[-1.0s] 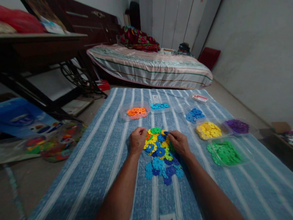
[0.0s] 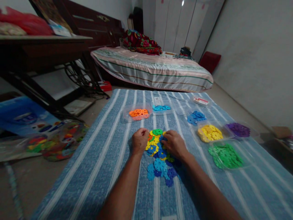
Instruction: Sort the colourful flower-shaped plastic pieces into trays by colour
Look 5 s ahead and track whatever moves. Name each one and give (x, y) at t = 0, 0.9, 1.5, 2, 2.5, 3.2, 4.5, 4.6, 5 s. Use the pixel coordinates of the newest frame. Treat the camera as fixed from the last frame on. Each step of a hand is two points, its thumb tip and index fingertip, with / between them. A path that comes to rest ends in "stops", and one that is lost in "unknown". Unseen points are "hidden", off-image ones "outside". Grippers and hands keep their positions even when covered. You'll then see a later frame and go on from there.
right hand: (163, 141)/(163, 140) (163, 143)/(162, 141) (163, 143)/(164, 143) (170, 136)/(168, 140) (168, 137)/(168, 140) (175, 135)/(174, 135) (174, 139)/(172, 139) (172, 139)/(171, 139) (161, 144)/(163, 143)

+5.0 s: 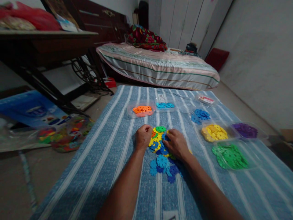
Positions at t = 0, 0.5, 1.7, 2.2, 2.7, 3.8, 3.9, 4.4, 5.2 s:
blue flower piece: (164, 150) (164, 150) (164, 150) (164, 150) (164, 149) hidden hidden (206, 113) hidden
right hand: (163, 140)/(165, 140) (168, 136)/(165, 139) (175, 139)/(173, 138) (177, 138)/(174, 139) (161, 155)/(162, 148) (170, 143)/(168, 148) (170, 143)/(168, 148) (202, 112)/(200, 110) (175, 139)/(174, 139)

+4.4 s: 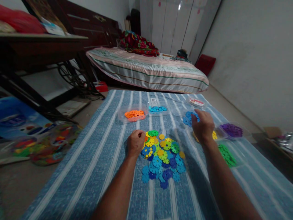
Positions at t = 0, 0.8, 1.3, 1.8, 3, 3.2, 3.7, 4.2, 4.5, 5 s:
left hand: (143, 133)/(145, 135) (146, 133)/(146, 137) (149, 135)/(148, 139) (150, 137)/(149, 139) (146, 136)/(147, 137) stops
right hand: (192, 115)/(190, 113) (168, 143)/(167, 144) stops

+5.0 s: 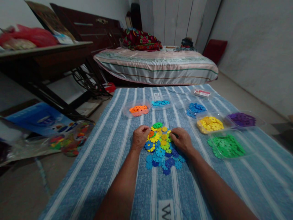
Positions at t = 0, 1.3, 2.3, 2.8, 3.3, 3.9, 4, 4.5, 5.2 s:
blue flower piece: hidden hidden hidden hidden hidden (160, 142) (165, 137) hidden hidden
blue flower piece: (149, 145) hidden hidden hidden hidden hidden hidden hidden (152, 152)
yellow flower piece: hidden (151, 135) (145, 132) stops
left hand: (149, 129)/(150, 130) (155, 139)/(153, 131) (144, 132)/(145, 128) stops
right hand: (171, 134)/(170, 136) (172, 134)/(171, 136) (158, 146)/(156, 141) (163, 142)/(162, 140) (156, 149)/(157, 143) (159, 143)/(161, 146) (166, 134)/(167, 137) (173, 130)/(172, 132) (150, 157)/(151, 151)

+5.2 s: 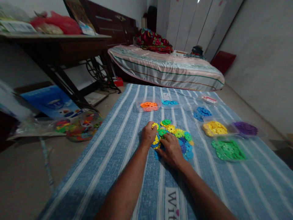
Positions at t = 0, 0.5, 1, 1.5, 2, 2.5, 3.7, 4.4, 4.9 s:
blue flower piece: (159, 144) (159, 144) (159, 142) (160, 142) (163, 141) (184, 121) hidden hidden hidden
blue flower piece: hidden hidden hidden hidden hidden hidden hidden (170, 139) (173, 132)
right hand: (157, 149)/(158, 143) (156, 148)/(158, 141) (156, 145)/(156, 141) (157, 144)/(158, 141) (160, 144)/(162, 145) (186, 118)/(187, 122) (162, 145)/(161, 144) (166, 139)/(168, 142) (175, 132)/(174, 135)

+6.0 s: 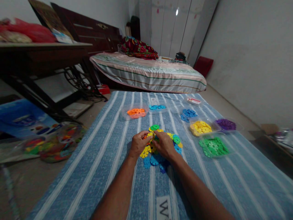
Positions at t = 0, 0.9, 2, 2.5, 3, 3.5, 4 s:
yellow flower piece: (151, 134) (178, 127) hidden hidden hidden hidden hidden
orange flower piece: (145, 137) (147, 137) (139, 128) hidden hidden hidden hidden
yellow flower piece: (145, 152) (145, 152) (145, 152) (145, 152) (148, 148) (151, 145) (191, 125)
left hand: (151, 137)/(151, 134) (152, 138)/(152, 137) (139, 122)/(137, 122) (144, 126)/(142, 126) (152, 154)/(150, 147) (150, 144)/(149, 148) (187, 126)/(189, 125)
right hand: (154, 141)/(152, 133) (181, 126)/(181, 128) (177, 136)/(175, 137) (178, 136)/(175, 137) (178, 136)/(175, 138) (177, 135)/(174, 137) (176, 135)/(174, 135)

